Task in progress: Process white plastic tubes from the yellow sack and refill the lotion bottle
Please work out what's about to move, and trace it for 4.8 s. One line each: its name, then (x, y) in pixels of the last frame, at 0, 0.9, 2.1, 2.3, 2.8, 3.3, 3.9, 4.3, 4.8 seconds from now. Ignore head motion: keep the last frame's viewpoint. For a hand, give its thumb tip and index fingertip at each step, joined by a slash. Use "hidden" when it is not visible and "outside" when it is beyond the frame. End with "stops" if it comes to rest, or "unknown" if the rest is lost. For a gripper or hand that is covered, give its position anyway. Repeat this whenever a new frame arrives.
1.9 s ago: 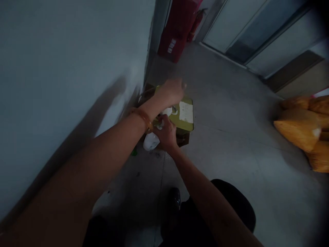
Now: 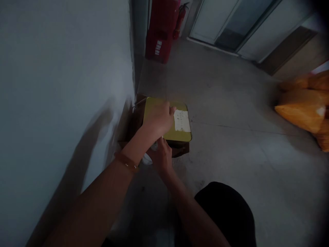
white hand pump with turquoise handle: hidden (171, 125) (167, 129) hidden hidden hidden hidden hidden (159, 132)
left hand: (174, 107)/(171, 112) (182, 102)/(181, 104) (191, 98)/(184, 103) (190, 101)/(180, 103) (177, 100)/(170, 98) (173, 103)/(170, 97) (170, 105)/(169, 100) (168, 107)/(167, 104) (170, 104)/(167, 103)
right hand: (149, 147)/(152, 137) (154, 147)/(154, 140) (153, 148)/(154, 139) (153, 147)/(155, 136) (152, 145)/(154, 134) (151, 146)/(154, 134) (151, 145)/(160, 130) (151, 145)/(161, 131) (152, 146)/(163, 132)

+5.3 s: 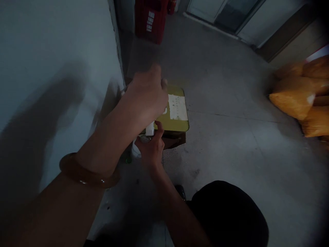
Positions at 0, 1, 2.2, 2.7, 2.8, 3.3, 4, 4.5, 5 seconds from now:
white hand pump with turquoise handle: (150, 122) (150, 118) (151, 106) (151, 111) (151, 111) (152, 112) (150, 114) (149, 114) (148, 111)
left hand: (164, 80)/(161, 82) (160, 85)/(160, 85) (156, 91)/(154, 87) (157, 90)/(151, 85) (158, 89)/(152, 84) (161, 85)/(159, 84) (157, 90)/(158, 89) (153, 89)/(155, 89) (152, 88)/(151, 89)

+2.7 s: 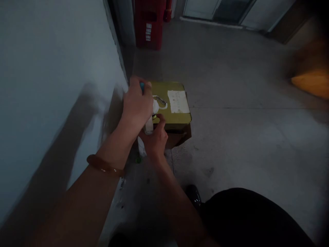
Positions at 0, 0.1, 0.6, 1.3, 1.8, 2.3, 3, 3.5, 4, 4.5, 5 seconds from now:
white hand pump with turquoise handle: (149, 105) (149, 105) (150, 107) (150, 109) (149, 109) (148, 107) (148, 106) (149, 106) (145, 107) (142, 104) (142, 99)
small white plastic bottle: (143, 145) (143, 146) (144, 144) (143, 142) (142, 142) (140, 142) (141, 141) (141, 141) (144, 145) (146, 145) (151, 144)
left hand: (150, 83)/(146, 81) (150, 82)/(147, 80) (154, 79)/(153, 80) (151, 85)/(153, 85) (149, 85)/(151, 85) (147, 84)/(148, 86) (149, 86)/(150, 89) (151, 88)/(151, 90) (151, 85)/(149, 85) (135, 129)/(134, 125) (154, 123)/(151, 124)

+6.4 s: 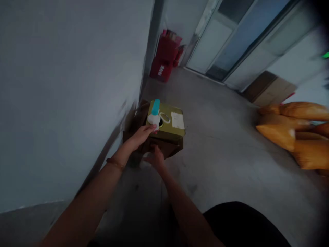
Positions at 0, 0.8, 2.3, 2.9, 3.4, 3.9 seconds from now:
white hand pump with turquoise handle: (154, 115) (156, 113) (159, 112) (160, 110) (163, 110) (163, 110)
left hand: (158, 125)/(159, 130) (163, 126)/(159, 131) (164, 130)/(151, 124) (162, 119)/(156, 126) (140, 163)/(136, 159) (140, 163)/(137, 162)
right hand: (147, 158)/(151, 148) (154, 112)/(152, 103) (162, 112)/(163, 95) (156, 108)/(159, 111) (173, 159)/(171, 157) (166, 171)/(164, 170)

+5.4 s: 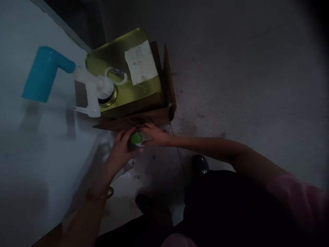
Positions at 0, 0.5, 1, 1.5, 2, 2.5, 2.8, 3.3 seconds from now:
left hand: (139, 144)/(134, 131) (139, 141)/(136, 133) (136, 143)/(138, 136) (140, 140)/(133, 141) (136, 144)/(137, 136) (141, 139)/(135, 138) (134, 142)/(132, 138) (125, 180)/(131, 172)
right hand: (142, 144)/(137, 132) (140, 145)/(137, 134) (138, 145)/(134, 139) (138, 145)/(132, 138) (137, 146)/(133, 139) (136, 144)/(131, 138) (137, 147)/(133, 139) (142, 146)/(138, 137)

